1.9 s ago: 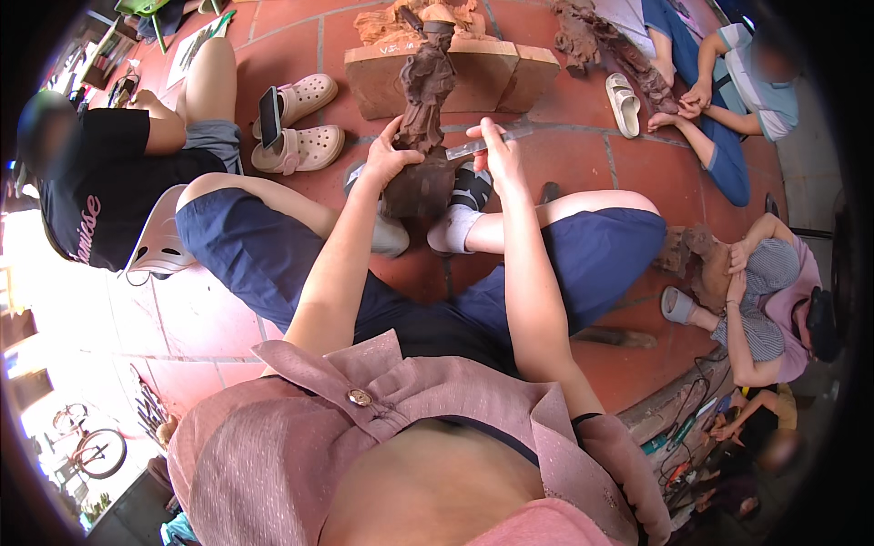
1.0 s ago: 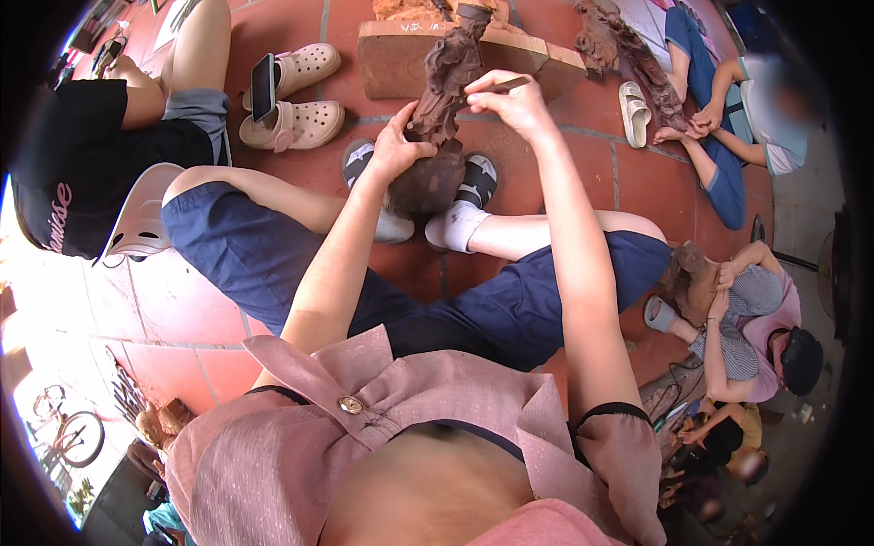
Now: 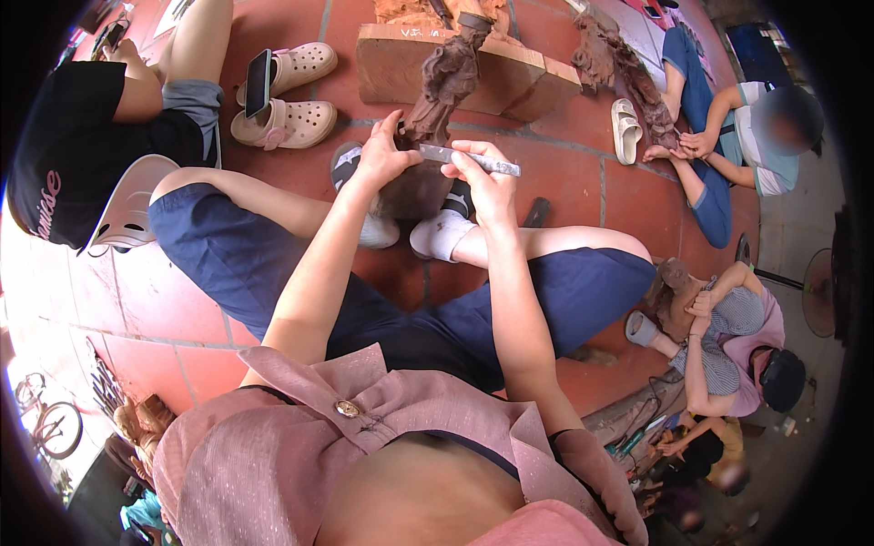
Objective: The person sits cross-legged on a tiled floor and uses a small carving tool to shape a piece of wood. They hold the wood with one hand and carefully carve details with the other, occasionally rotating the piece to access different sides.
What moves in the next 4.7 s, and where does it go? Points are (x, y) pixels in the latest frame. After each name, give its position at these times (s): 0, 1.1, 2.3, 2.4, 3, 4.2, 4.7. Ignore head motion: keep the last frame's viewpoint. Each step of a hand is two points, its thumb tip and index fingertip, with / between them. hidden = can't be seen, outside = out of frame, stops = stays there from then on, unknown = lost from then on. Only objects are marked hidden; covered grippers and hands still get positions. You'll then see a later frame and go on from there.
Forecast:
dark carved wooden statue: (430, 120) (431, 96) stops
flat metal carving blade: (468, 160) (433, 169) (415, 126) (414, 127) (418, 119) (431, 112) (401, 103)
left hand: (421, 153)/(397, 112) (404, 146)/(424, 157) (410, 149)/(422, 150) (407, 150)/(419, 151) (405, 145)/(420, 148) (410, 147)/(406, 108) (416, 94)/(420, 84)
right hand: (459, 152)/(457, 145) (421, 169)/(428, 157) (422, 111)/(419, 129) (420, 112)/(417, 131) (421, 110)/(421, 130) (451, 93)/(440, 103) (434, 80)/(421, 86)

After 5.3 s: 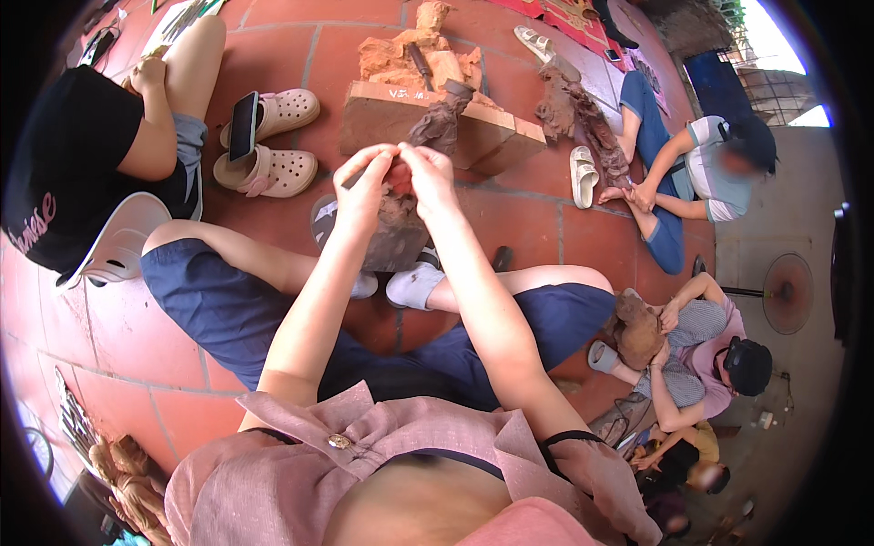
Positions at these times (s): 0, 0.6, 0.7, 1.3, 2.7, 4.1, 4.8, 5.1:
dark carved wooden statue: (399, 207) (399, 207) (399, 207) (399, 207) (399, 207) (429, 179) stops
flat metal carving blade: (366, 171) (360, 175) (364, 168) (383, 170) (371, 156) (375, 188) (398, 165) (397, 162)
left hand: (388, 154)/(396, 149) (383, 155)/(392, 152) (387, 151)/(396, 147) (391, 159)/(397, 152) (389, 155)/(392, 148) (381, 183)/(389, 174) (405, 160)/(412, 159) (402, 157)/(411, 156)
right hand: (404, 142)/(399, 158) (403, 145)/(399, 162) (407, 140)/(401, 156) (405, 141)/(393, 150) (389, 127)/(375, 136) (472, 143)/(453, 103) (468, 172)/(448, 129) (467, 174)/(448, 128)

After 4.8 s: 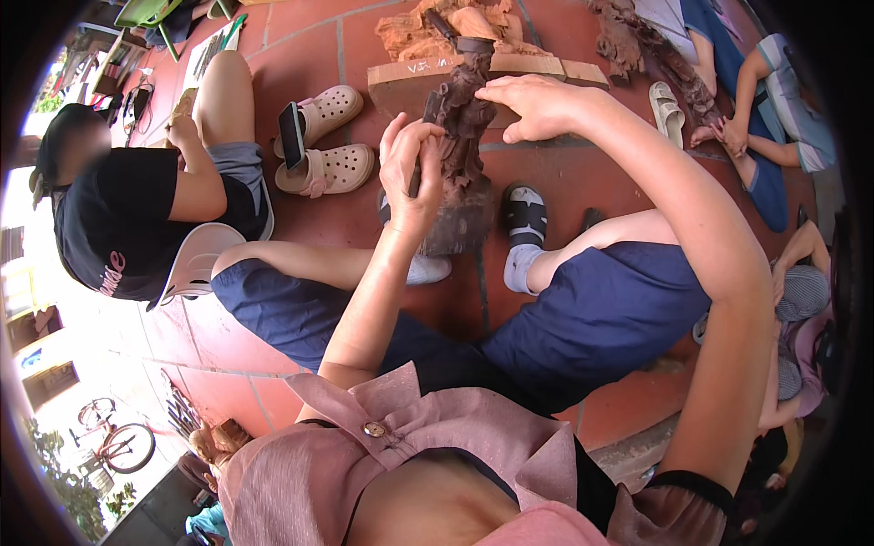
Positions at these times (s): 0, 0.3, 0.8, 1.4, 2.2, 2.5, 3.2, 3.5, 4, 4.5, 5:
dark carved wooden statue: (462, 153) (463, 151) (465, 151) (466, 150) (463, 151) (462, 151) (460, 151) (469, 140) (472, 129) stops
flat metal carving blade: (422, 147) (420, 145) (434, 139) (426, 131) (426, 133) (423, 132) (421, 132) (437, 143) stops
left hand: (428, 140)/(436, 138) (425, 138)/(435, 134) (439, 135)/(447, 129) (432, 126)/(440, 120) (433, 121)/(440, 116) (434, 120)/(439, 117) (433, 119)/(442, 116) (446, 124)/(449, 120) (445, 118)/(448, 116) (444, 120)/(447, 116) (443, 121)/(452, 109)

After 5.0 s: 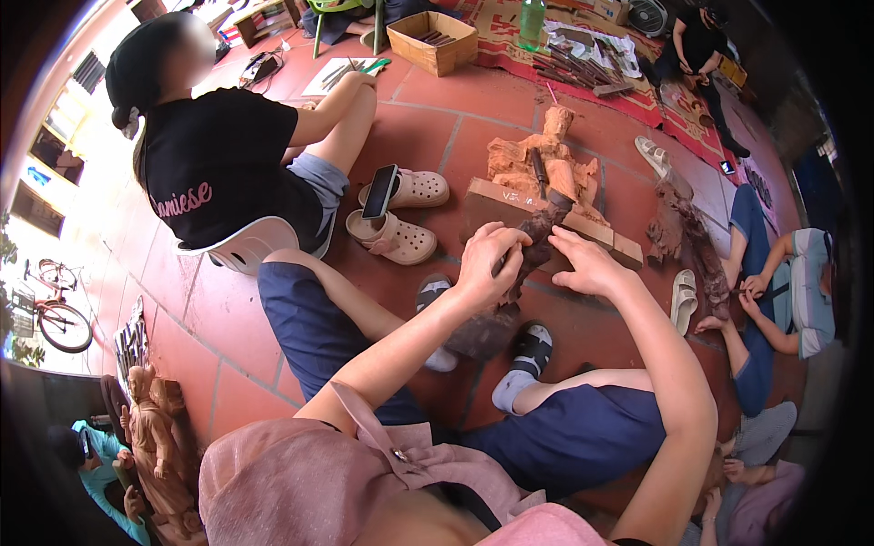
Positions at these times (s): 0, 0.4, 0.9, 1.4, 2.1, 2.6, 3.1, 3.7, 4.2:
dark carved wooden statue: (529, 266) (518, 270) (526, 281) (532, 276) (534, 280) (529, 284) (522, 280) (511, 273) (511, 273)
flat metal carving blade: (503, 258) (494, 255) (485, 263) (499, 258) (502, 253) (494, 260) (494, 250) (460, 273) (479, 280)
left hand: (514, 248)/(524, 242) (509, 245)/(516, 241) (498, 256)/(505, 250) (512, 248)/(519, 246) (515, 245)/(519, 243) (510, 253)/(516, 249) (503, 245)/(511, 243) (478, 266)/(482, 256) (504, 288)/(500, 283)

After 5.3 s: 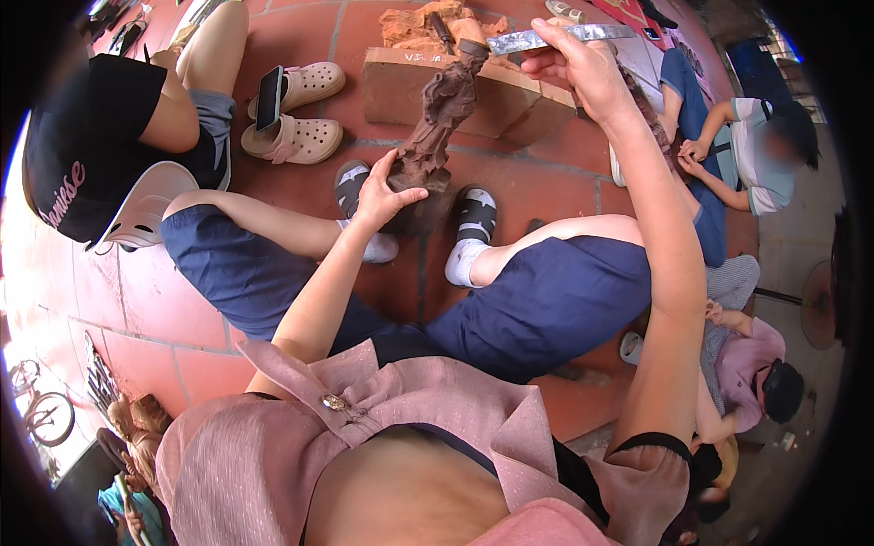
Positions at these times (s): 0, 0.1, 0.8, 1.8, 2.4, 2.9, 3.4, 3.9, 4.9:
dark carved wooden statue: (432, 134) (430, 134) (425, 137) (418, 133) (414, 135) (420, 128) (427, 124) (416, 133) (414, 138)
flat metal carving blade: (560, 37) (552, 36) (521, 82) (423, 159) (417, 169) (402, 161) (409, 154) (419, 162) (450, 137)
left hand: (424, 194)/(393, 150) (424, 194)/(393, 150) (411, 212)/(381, 178) (427, 216)/(386, 176) stops
right hand: (541, 26)/(532, 38) (535, 28)/(529, 42) (490, 92)/(494, 98) (405, 171)/(413, 168) (400, 174)/(411, 171) (392, 172)/(401, 168) (395, 167)/(405, 164) (405, 167)/(411, 164) (426, 145)/(430, 148)

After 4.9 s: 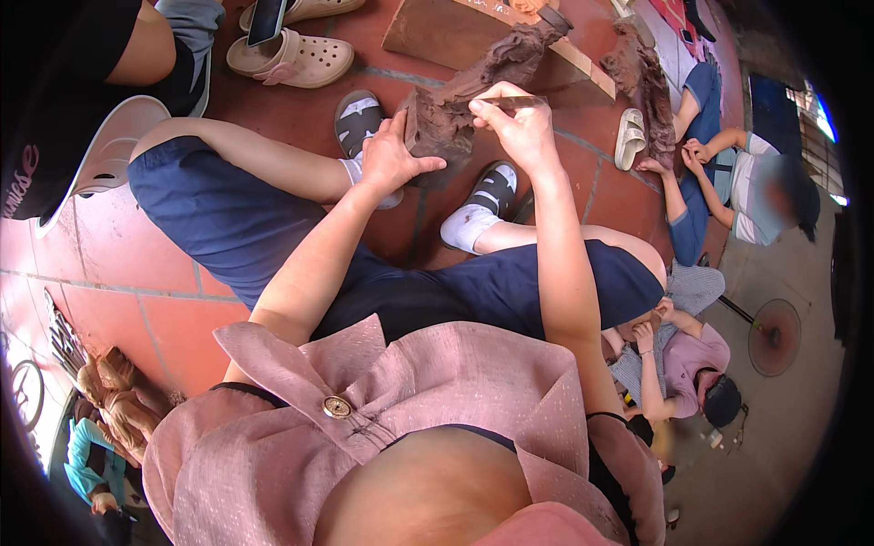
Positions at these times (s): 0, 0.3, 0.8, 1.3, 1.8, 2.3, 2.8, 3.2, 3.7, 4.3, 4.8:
flat metal carving blade: (503, 102) (463, 117) (458, 128) (452, 131) (447, 109) (458, 116) (495, 107) (473, 124) (454, 108) (432, 110) (482, 111)
right hand: (474, 104)/(476, 107) (448, 124)/(453, 122) (442, 136)/(452, 133) (440, 131)/(447, 129) (436, 122)/(444, 116) (438, 136)/(444, 127) (470, 108)/(469, 97) (452, 129)/(455, 123) (439, 122)/(444, 118) (427, 117)/(434, 116) (453, 110)/(454, 102)

